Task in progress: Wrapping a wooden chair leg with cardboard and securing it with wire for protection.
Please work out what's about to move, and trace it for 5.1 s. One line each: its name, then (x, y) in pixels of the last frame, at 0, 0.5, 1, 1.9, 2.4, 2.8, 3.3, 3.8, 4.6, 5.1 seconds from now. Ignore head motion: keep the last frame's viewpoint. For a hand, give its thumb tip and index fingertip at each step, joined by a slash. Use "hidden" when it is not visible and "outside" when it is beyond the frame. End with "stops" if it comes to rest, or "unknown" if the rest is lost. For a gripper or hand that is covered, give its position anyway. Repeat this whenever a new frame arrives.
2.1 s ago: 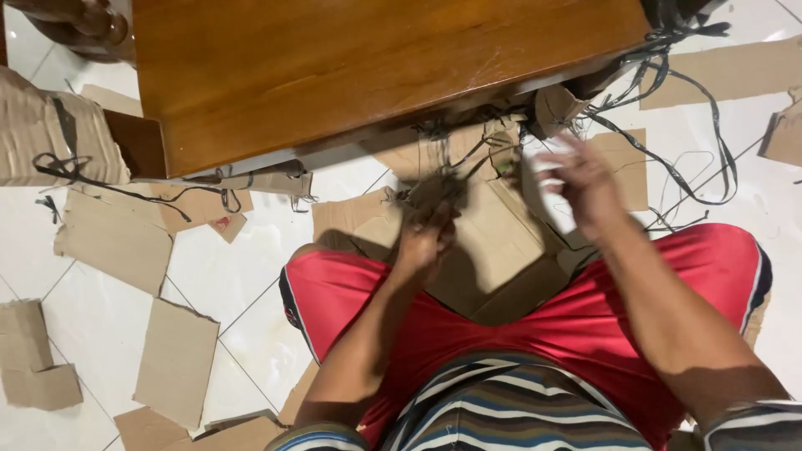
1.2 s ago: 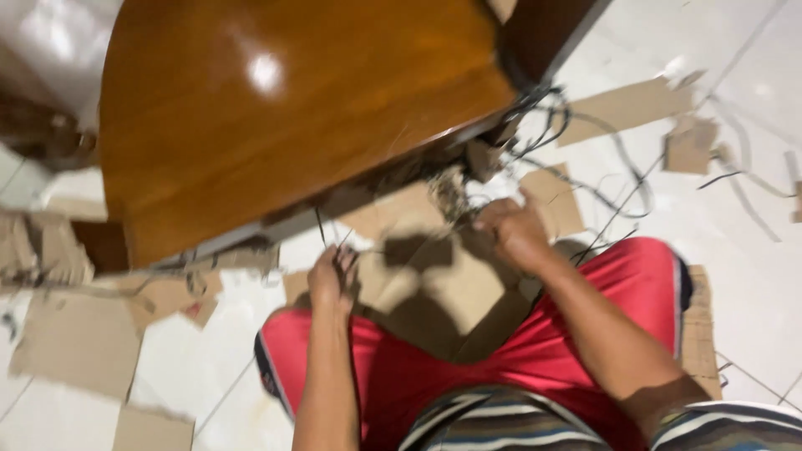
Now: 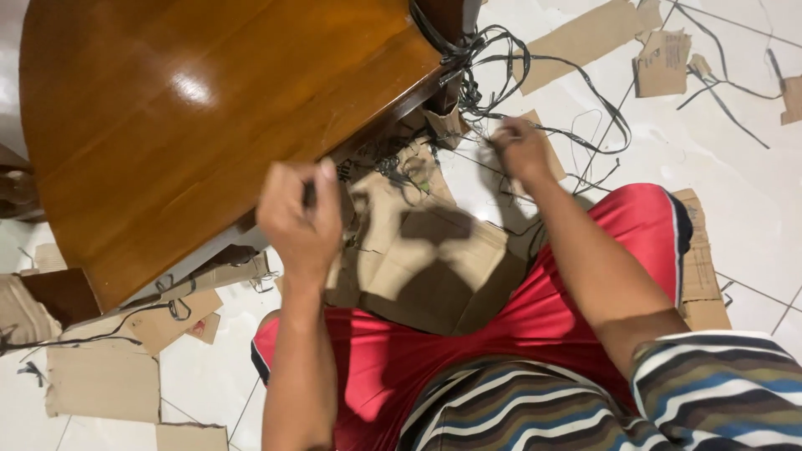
small rectangular cardboard piece: (539, 148) (539, 148) (501, 151) (502, 171) (493, 184) stops
tangled bunch of black twine: (392, 170) (374, 155) (375, 165) (388, 180) (394, 170) (402, 166) (409, 161) (396, 165) stops
long looped black twine: (491, 69) (491, 69) (491, 69) (491, 69) (492, 44) (499, 41) (508, 34) (495, 35) (481, 44) (479, 50)
left hand: (319, 165)/(329, 181) (303, 118)/(306, 135) (298, 125)/(304, 138) (406, 90)/(390, 43) (426, 68)/(406, 32) (418, 65)/(404, 34) (427, 71)/(425, 15) (417, 76)/(416, 42) (421, 47)/(430, 49) (425, 52)/(430, 51)
right hand: (498, 137)/(496, 127) (530, 168)/(557, 162) (520, 158)/(524, 161) (539, 157)/(551, 132) (467, 54)/(463, 53) (484, 41)/(477, 46) (472, 57)/(473, 45) (476, 57)/(468, 38) (459, 61)/(457, 49) (449, 107)/(450, 108)

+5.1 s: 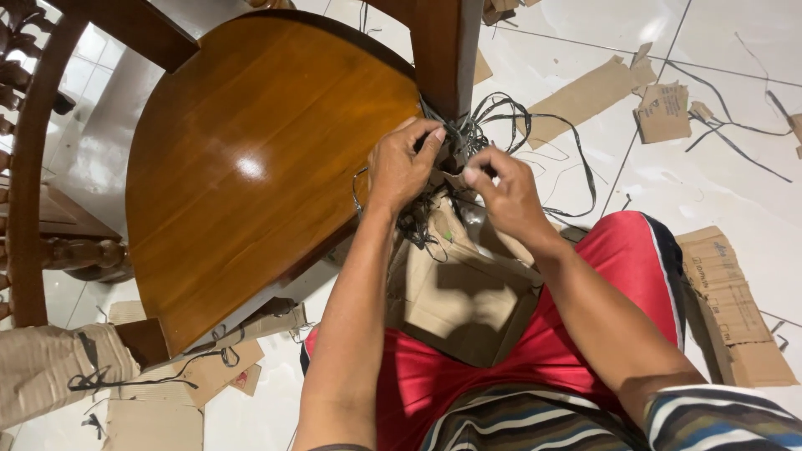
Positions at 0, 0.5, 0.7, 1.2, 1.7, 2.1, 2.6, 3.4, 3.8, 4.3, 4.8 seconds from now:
right hand: (461, 172)/(463, 172) (506, 157)/(504, 160) (525, 127)/(518, 118) (488, 138)/(480, 141) (453, 194)/(448, 200) (485, 131)/(470, 144) (477, 146)/(469, 160) (469, 125)/(466, 129) (489, 122)/(475, 138) (488, 142)/(483, 155) (485, 145)/(475, 152)

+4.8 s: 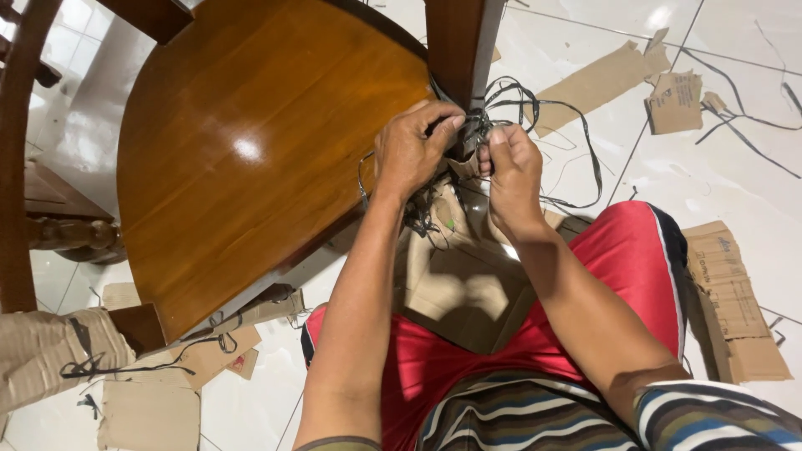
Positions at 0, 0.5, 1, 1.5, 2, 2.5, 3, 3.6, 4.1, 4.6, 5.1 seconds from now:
left hand: (457, 119)/(464, 112) (457, 119)/(461, 114) (457, 121)/(463, 116) (455, 122)/(461, 112) (457, 121)/(460, 114) (456, 119)/(460, 114) (456, 118)/(458, 113) (445, 110)/(447, 117) (455, 121)/(457, 118) stops
right hand: (497, 132)/(486, 139) (519, 132)/(516, 140) (529, 109)/(521, 100) (490, 135)/(479, 147) (515, 116)/(506, 104) (491, 112)/(485, 116) (483, 120)/(472, 105) (474, 120)/(481, 125) (492, 132)/(493, 135) (469, 128)/(463, 127) (480, 131)/(471, 148)

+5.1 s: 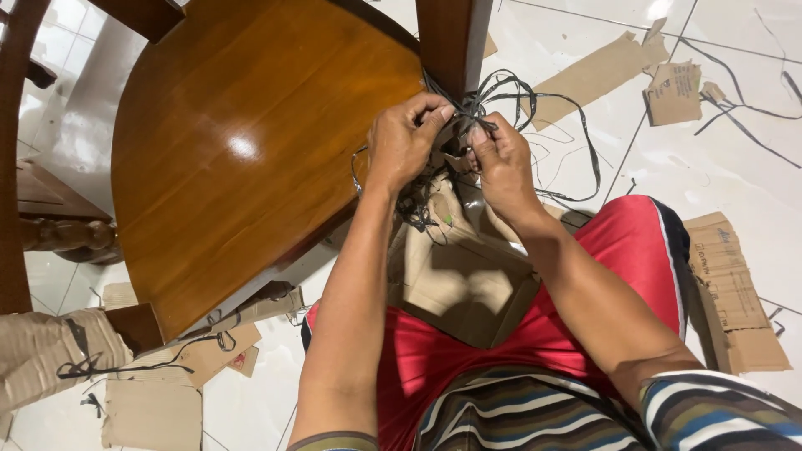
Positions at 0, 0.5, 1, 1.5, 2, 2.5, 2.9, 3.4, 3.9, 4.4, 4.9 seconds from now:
left hand: (448, 109)/(451, 105) (450, 110)/(452, 103) (450, 110)/(454, 104) (450, 111)/(454, 107) (453, 111)/(453, 112) (448, 114)/(451, 111) (450, 117)/(457, 99) (460, 122)/(463, 112) stops
right hand: (475, 125)/(466, 142) (515, 111)/(502, 110) (475, 111)/(487, 114) (494, 104)/(484, 108) (506, 96)/(510, 98) (539, 104)/(535, 118) (502, 124)/(497, 133) (485, 148)/(479, 159) (471, 128)/(467, 146) (475, 151)/(477, 169) (475, 155)/(460, 170)

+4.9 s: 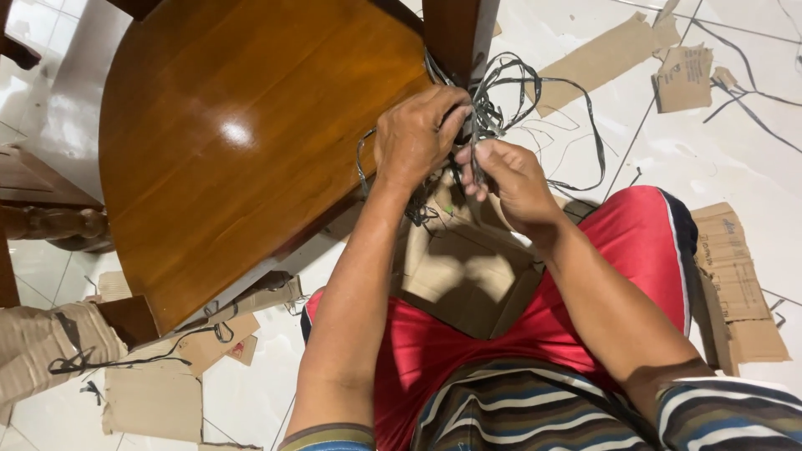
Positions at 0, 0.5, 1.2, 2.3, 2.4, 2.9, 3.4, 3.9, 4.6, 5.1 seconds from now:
right hand: (478, 144)/(462, 159) (500, 147)/(485, 146) (519, 116)/(510, 123) (497, 133)/(493, 150) (495, 136)/(490, 154) (465, 181)/(462, 196) (471, 134)/(471, 150) (507, 145)/(483, 155) (518, 141)/(503, 135) (469, 162)/(454, 169)

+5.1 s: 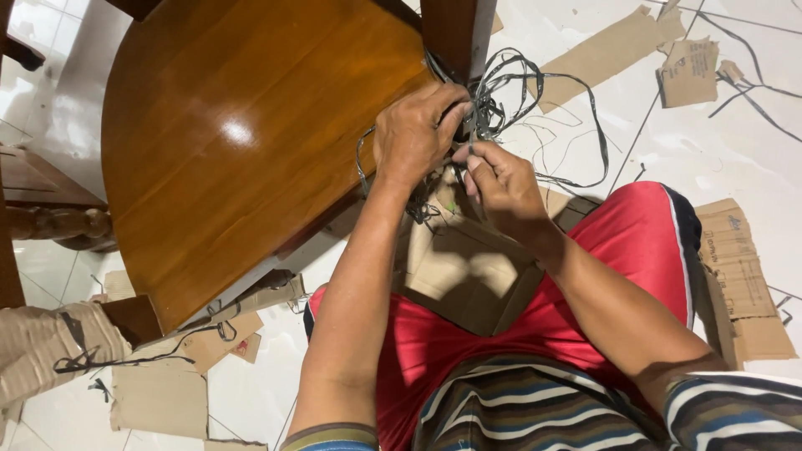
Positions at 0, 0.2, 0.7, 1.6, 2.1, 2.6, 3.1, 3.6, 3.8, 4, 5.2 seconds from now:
long looped black twine: (494, 95) (495, 93) (494, 81) (493, 81) (493, 78) (491, 81) (495, 86) (491, 89) stops
left hand: (468, 105)/(465, 97) (470, 107)/(467, 97) (465, 110)/(466, 100) (475, 112)/(456, 106) (467, 106)/(465, 105) (454, 117)/(457, 118) (445, 113)/(456, 109) (441, 118)/(457, 108) (444, 117)/(459, 108) (452, 122)/(454, 115) (423, 85)/(431, 120)
right hand: (469, 159)/(454, 165) (504, 137)/(484, 162) (476, 95)/(484, 113) (469, 89)/(480, 109) (471, 95)/(469, 99) (478, 88)/(477, 91) (479, 119)/(468, 130) (468, 132)/(456, 141) (460, 136)/(453, 147) (461, 137)/(454, 139) (482, 113)/(476, 112)

